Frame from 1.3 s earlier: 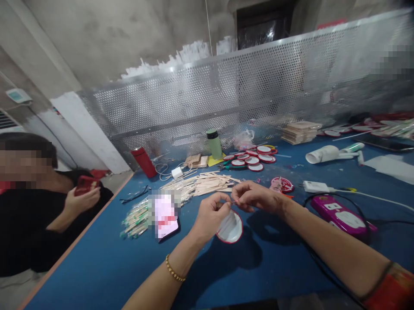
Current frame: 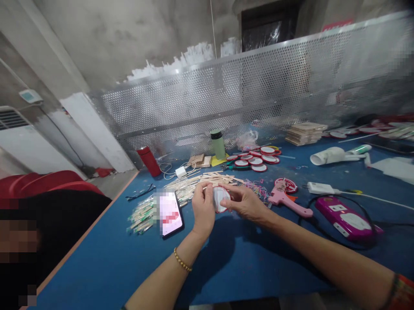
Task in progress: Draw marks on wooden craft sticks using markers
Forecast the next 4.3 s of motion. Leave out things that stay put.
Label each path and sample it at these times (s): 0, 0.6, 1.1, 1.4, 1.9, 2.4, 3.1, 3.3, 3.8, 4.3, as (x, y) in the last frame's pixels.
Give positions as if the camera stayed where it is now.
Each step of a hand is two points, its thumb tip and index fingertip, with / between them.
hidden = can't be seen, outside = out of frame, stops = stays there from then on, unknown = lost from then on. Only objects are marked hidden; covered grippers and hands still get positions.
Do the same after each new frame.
right hand: (219, 203)/(215, 185) (216, 203)/(211, 194) (213, 207)/(212, 194) (214, 207)/(212, 194) (214, 207)/(217, 199) (216, 205)/(216, 202) (222, 218)/(215, 206) (223, 218)/(216, 205) (223, 212)/(218, 203) (226, 194)/(222, 195)

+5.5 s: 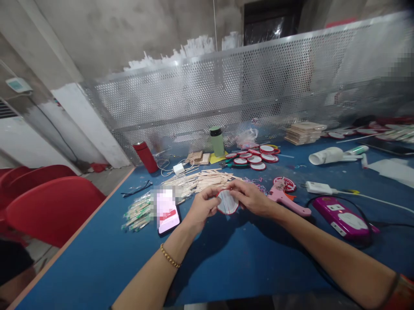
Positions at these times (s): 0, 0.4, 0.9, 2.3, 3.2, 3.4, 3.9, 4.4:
left hand: (223, 201)/(224, 193) (219, 205)/(220, 195) (218, 205)/(219, 197) (221, 205)/(225, 199) stops

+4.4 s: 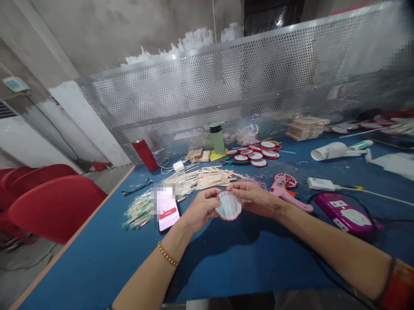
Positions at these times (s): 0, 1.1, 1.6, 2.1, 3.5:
round white disc with red rim: (228, 206) (229, 206) (225, 205) (222, 203) (221, 199)
left hand: (222, 206)/(225, 197) (222, 206)/(221, 197) (219, 206)/(219, 197) (217, 203)/(218, 194) (211, 193)/(214, 183)
right hand: (231, 192)/(228, 193) (228, 193)/(229, 197) (250, 160)/(249, 162) (260, 155)/(261, 158) (281, 197)/(275, 188)

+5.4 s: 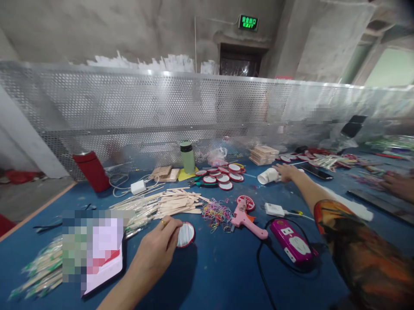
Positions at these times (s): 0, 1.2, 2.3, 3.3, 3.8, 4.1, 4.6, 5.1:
white paper cup: hidden (252, 174) (234, 192) (248, 175) (254, 167) stops
bunch of white markers: hidden hidden (240, 170) (240, 171) (239, 172) (221, 194) (225, 202) (225, 202)
left hand: (177, 228)/(183, 228) (186, 242)/(193, 244) (189, 247)/(198, 245) (189, 254)/(194, 257) (194, 257)/(200, 259) (191, 249)/(198, 247) (198, 261)/(205, 261) (203, 263)/(201, 269)

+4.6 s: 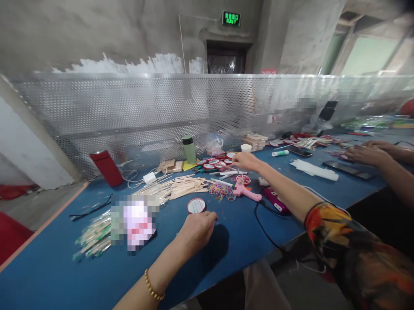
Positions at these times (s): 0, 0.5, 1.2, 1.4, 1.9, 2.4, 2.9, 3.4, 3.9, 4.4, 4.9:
white marker with red end: hidden hidden (210, 193) (211, 192) (220, 185) (236, 171) (243, 169) (245, 168) (248, 167) (245, 169) (240, 172)
left hand: (211, 221)/(216, 222) (215, 222)/(213, 228) (202, 198)/(202, 208) (208, 199)/(205, 210) (215, 196)/(211, 210) (212, 198)/(211, 209) (201, 176)/(203, 178) (204, 173)/(205, 172) (198, 176)/(200, 178) (191, 186)/(186, 188) (210, 191)/(213, 191)
right hand: (234, 162)/(234, 165) (239, 174)/(235, 170) (208, 191)/(207, 192) (208, 187)/(206, 197) (214, 179)/(214, 190) (232, 163)/(230, 172) (242, 159)/(241, 167) (242, 161)/(243, 167) (247, 159)/(247, 166) (242, 159)/(243, 168) (236, 164)/(235, 170)

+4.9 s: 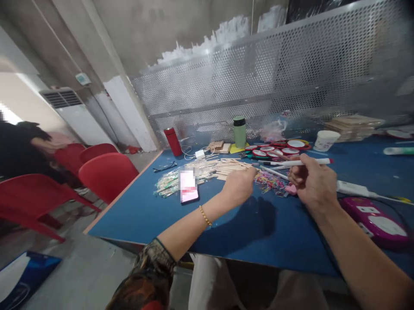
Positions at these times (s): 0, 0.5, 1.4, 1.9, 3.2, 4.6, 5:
white marker with red end: (301, 163) (304, 176) (277, 210) (277, 210) (276, 210) (277, 211) (281, 210)
wooden craft stick: hidden (256, 224) (253, 215) stops
left hand: (253, 177)/(257, 178) (261, 198)/(261, 209) stops
right hand: (298, 153)/(293, 160) (285, 169)/(282, 169) (266, 201)/(261, 204) (265, 201)/(260, 204) (265, 201)/(260, 204) (266, 201)/(260, 203) (269, 201)/(264, 204)

